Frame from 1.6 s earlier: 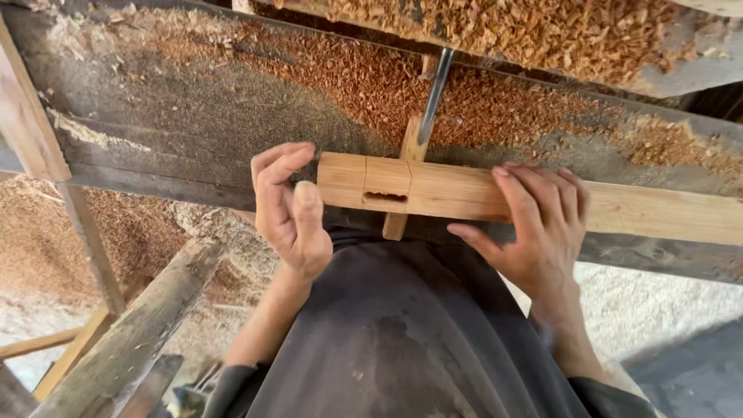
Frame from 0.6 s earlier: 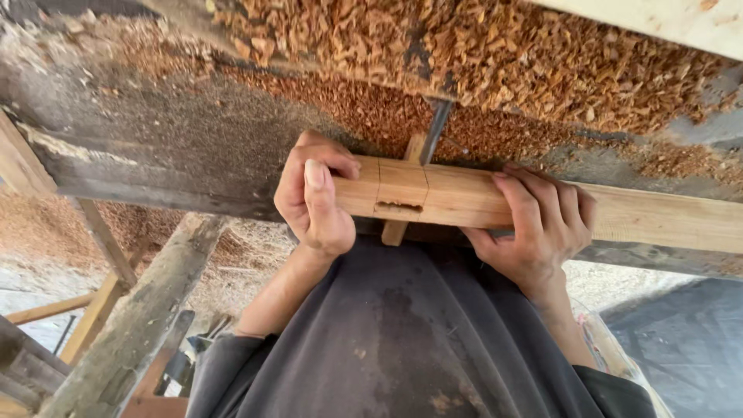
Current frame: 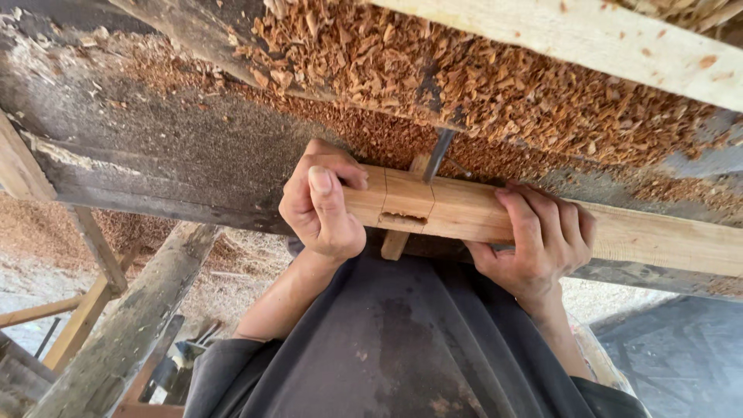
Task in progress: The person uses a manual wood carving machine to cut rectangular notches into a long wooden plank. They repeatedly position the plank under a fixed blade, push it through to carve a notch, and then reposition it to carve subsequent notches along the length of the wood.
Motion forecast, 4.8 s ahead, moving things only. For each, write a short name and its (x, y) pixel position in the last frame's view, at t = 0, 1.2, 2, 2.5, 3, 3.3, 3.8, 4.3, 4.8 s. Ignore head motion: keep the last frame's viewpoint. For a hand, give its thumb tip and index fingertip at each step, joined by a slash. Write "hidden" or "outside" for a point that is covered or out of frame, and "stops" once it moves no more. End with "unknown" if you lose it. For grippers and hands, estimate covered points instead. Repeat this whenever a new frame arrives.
long wooden plank with notches: (540, 223) (551, 222) (549, 229) (546, 220) (548, 214) (555, 210) (554, 224) (549, 216) (554, 213)
left hand: (319, 171)/(352, 173) (324, 151)/(356, 159) (331, 186)/(363, 182) (328, 184)/(365, 177) (331, 175)/(366, 172) (328, 164)/(356, 162) (345, 197)/(375, 189) (339, 189)/(372, 182) (341, 170)/(374, 169)
right hand: (472, 211)/(502, 194) (472, 195)/(517, 174) (486, 209)/(513, 193) (486, 206)/(517, 191) (492, 203)/(520, 181) (485, 199)/(529, 176) (501, 213)/(522, 198) (499, 209)/(525, 192) (496, 202)/(529, 182)

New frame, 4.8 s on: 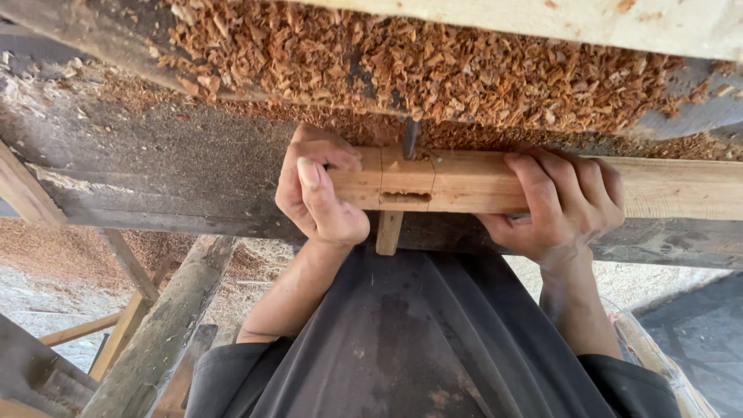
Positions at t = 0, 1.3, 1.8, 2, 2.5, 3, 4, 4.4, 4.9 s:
long wooden plank with notches: (536, 185) (533, 191) (531, 181) (535, 176) (534, 196) (529, 193) (538, 180) (547, 212) (534, 209)
left hand: (306, 163)/(345, 159) (319, 181)/(356, 171) (322, 167)/(359, 158) (316, 163)/(358, 151) (338, 192)/(367, 181) (341, 183)/(373, 175) (336, 169)/(368, 156) (325, 186)/(363, 178) (320, 167)/(350, 145)
right hand: (481, 182)/(514, 157) (502, 191)/(518, 170) (502, 184)/(523, 162) (499, 176)/(525, 150) (501, 201)/(525, 177) (504, 195)/(526, 175) (513, 179)/(535, 155) (504, 202)/(519, 176) (492, 210)/(524, 179)

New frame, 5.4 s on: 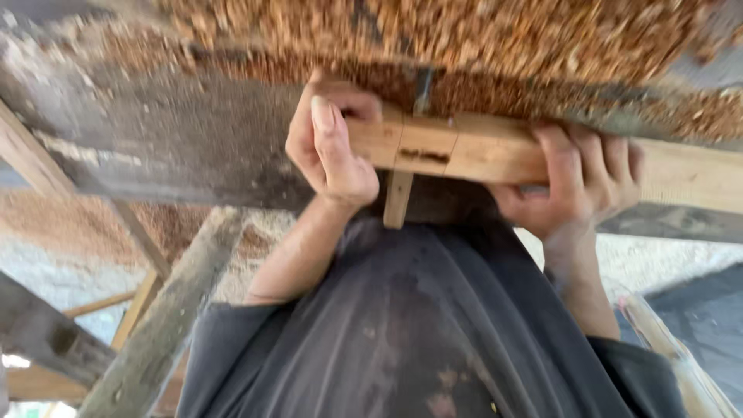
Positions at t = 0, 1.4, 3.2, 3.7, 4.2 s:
long wooden plank with notches: (543, 158) (561, 154) (482, 35) hidden hidden
left hand: (321, 116)/(342, 82) (334, 117)/(374, 117) (214, 274)/(194, 253) (97, 411)/(3, 408) outside
right hand: (501, 157)/(536, 140) (485, 170)/(542, 134) (444, 272)/(448, 214) unknown

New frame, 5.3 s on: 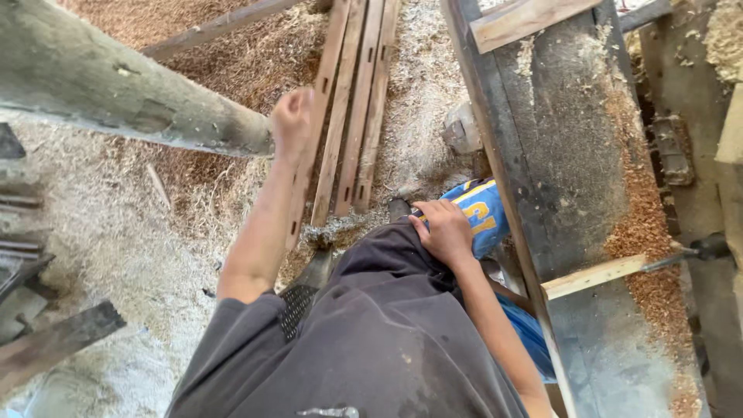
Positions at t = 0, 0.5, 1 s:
right hand: (398, 206)/(405, 189) (394, 209)/(411, 201) (381, 206)/(392, 194)

